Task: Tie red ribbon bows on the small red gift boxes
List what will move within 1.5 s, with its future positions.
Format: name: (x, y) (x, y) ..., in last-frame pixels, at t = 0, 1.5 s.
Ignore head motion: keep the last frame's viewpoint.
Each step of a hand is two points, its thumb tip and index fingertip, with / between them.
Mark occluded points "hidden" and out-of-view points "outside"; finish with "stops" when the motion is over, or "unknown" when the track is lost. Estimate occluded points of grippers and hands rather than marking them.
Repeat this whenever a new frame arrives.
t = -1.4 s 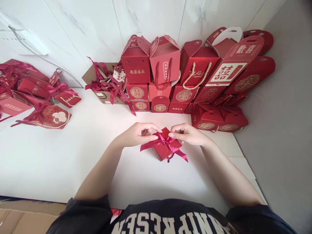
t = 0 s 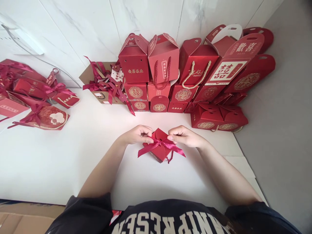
left hand: (154, 142)/(145, 141) (149, 136)/(144, 140)
right hand: (168, 138)/(177, 144) (173, 124)/(170, 130)

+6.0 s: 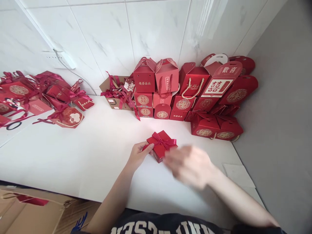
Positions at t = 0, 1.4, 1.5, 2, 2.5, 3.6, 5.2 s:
small red gift box with bow and cord handle: (161, 146) (162, 144) (162, 144) (162, 144) (162, 144) (163, 143) (146, 141)
left hand: (153, 144)/(152, 153) (154, 145)/(153, 153) (153, 145)/(152, 153) (154, 145)/(153, 153) (154, 145)/(153, 154) (152, 145)/(149, 154) (144, 152)/(133, 129)

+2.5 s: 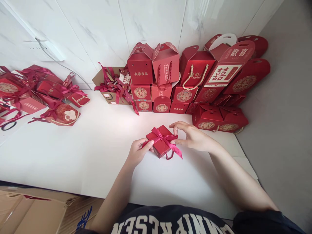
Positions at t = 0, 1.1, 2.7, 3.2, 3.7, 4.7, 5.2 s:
small red gift box with bow and cord handle: (161, 141) (162, 141) (145, 138) (102, 127) (60, 117) stops
small red gift box with gold emblem and rounded flaps: (207, 118) (207, 118) (207, 118) (207, 118) (207, 118) (194, 119) (183, 122)
long red satin ribbon: hidden hidden hidden hidden hidden (115, 94) (90, 83)
left hand: (153, 141)/(152, 150) (152, 141)/(148, 151) (144, 148)/(130, 125) unknown
right hand: (173, 142)/(177, 138) (170, 132)/(168, 138) (174, 122)/(170, 127) (173, 124)/(169, 128) (170, 124)/(167, 128) (187, 116)/(191, 112) (179, 119)/(178, 112)

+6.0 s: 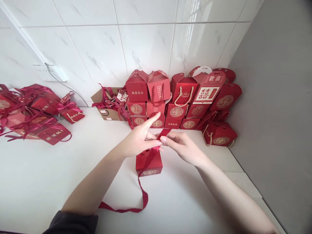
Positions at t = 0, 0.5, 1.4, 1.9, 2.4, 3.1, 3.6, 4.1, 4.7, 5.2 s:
small red gift box with gold emblem and rounded flaps: (149, 162) (149, 162) (149, 162) (154, 165) (157, 158) (159, 159) (159, 160) (156, 160) stops
long red satin ribbon: (141, 177) (164, 157) (184, 172) (208, 156) (220, 150) (159, 163) (167, 167) (175, 166) (177, 167) (174, 169)
left hand: (163, 141)/(157, 114) (167, 165)/(167, 163) outside (152, 177)/(162, 162) (154, 150)/(165, 147) (118, 226)/(111, 219) (155, 172)/(144, 174) (156, 155)/(153, 154) (154, 152)/(156, 149) (160, 149)/(161, 152)
right hand: (162, 138)/(159, 146) (200, 115)/(198, 121) (206, 109)/(202, 113) (262, 100)/(250, 100) (224, 119)/(218, 113) (204, 133)/(195, 127) (170, 162)/(162, 160) (169, 149)/(174, 158) (172, 150)/(176, 160) (170, 150)/(174, 157)

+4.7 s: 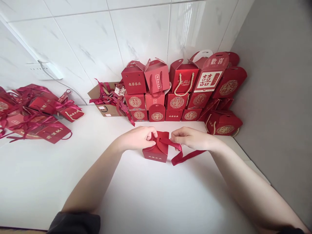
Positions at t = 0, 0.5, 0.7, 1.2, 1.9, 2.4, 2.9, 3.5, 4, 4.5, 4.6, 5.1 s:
small red gift box with gold emblem and rounded flaps: (156, 147) (156, 147) (155, 146) (159, 151) (162, 151) (162, 150) (162, 151) (162, 151) (161, 150) (158, 149) stops
long red satin ribbon: (178, 157) (175, 159) (175, 163) (178, 164) (177, 166) (177, 166) (176, 166) (176, 166) (139, 129) (161, 146) (161, 146) (159, 141)
left hand: (154, 143)/(156, 141) (160, 139)/(162, 143) (157, 138)/(157, 143) (153, 128)/(153, 131) (151, 130)/(143, 136) (151, 131)/(143, 137) (157, 129)/(154, 135) (155, 126)/(155, 129) (105, 105)/(101, 107) (158, 145)/(155, 136) (156, 147)/(148, 139) (149, 149)/(143, 146)
right hand: (173, 140)/(177, 150) (171, 141)/(176, 147) (169, 132)/(167, 134) (161, 137)/(160, 141) (162, 135)/(165, 143) (162, 139)/(165, 147) (160, 138)/(163, 147) (159, 138)/(161, 146) (167, 134)/(165, 135) (173, 159)/(175, 157) (172, 157)/(173, 154) (172, 139)/(167, 137)

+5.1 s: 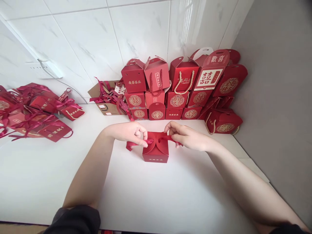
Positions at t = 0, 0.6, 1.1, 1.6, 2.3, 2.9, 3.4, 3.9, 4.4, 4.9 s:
small red gift box with gold emblem and rounded flaps: (156, 148) (156, 148) (153, 147) (155, 153) (152, 155) (153, 151) stops
long red satin ribbon: (158, 139) (158, 139) (156, 138) (157, 147) (158, 142) (165, 117) (162, 123) (164, 118) (165, 118) (159, 120)
left hand: (149, 146)/(143, 144) (147, 141)/(137, 143) (145, 131)/(135, 134) unknown
right hand: (171, 137)/(167, 135) (177, 131)/(175, 138) (175, 137)/(175, 140) (189, 153)/(191, 145) (181, 107)/(182, 92) (169, 99)/(169, 102) (156, 103)/(161, 102) (160, 96)/(164, 97) (163, 92)/(166, 96) (165, 90)/(164, 90)

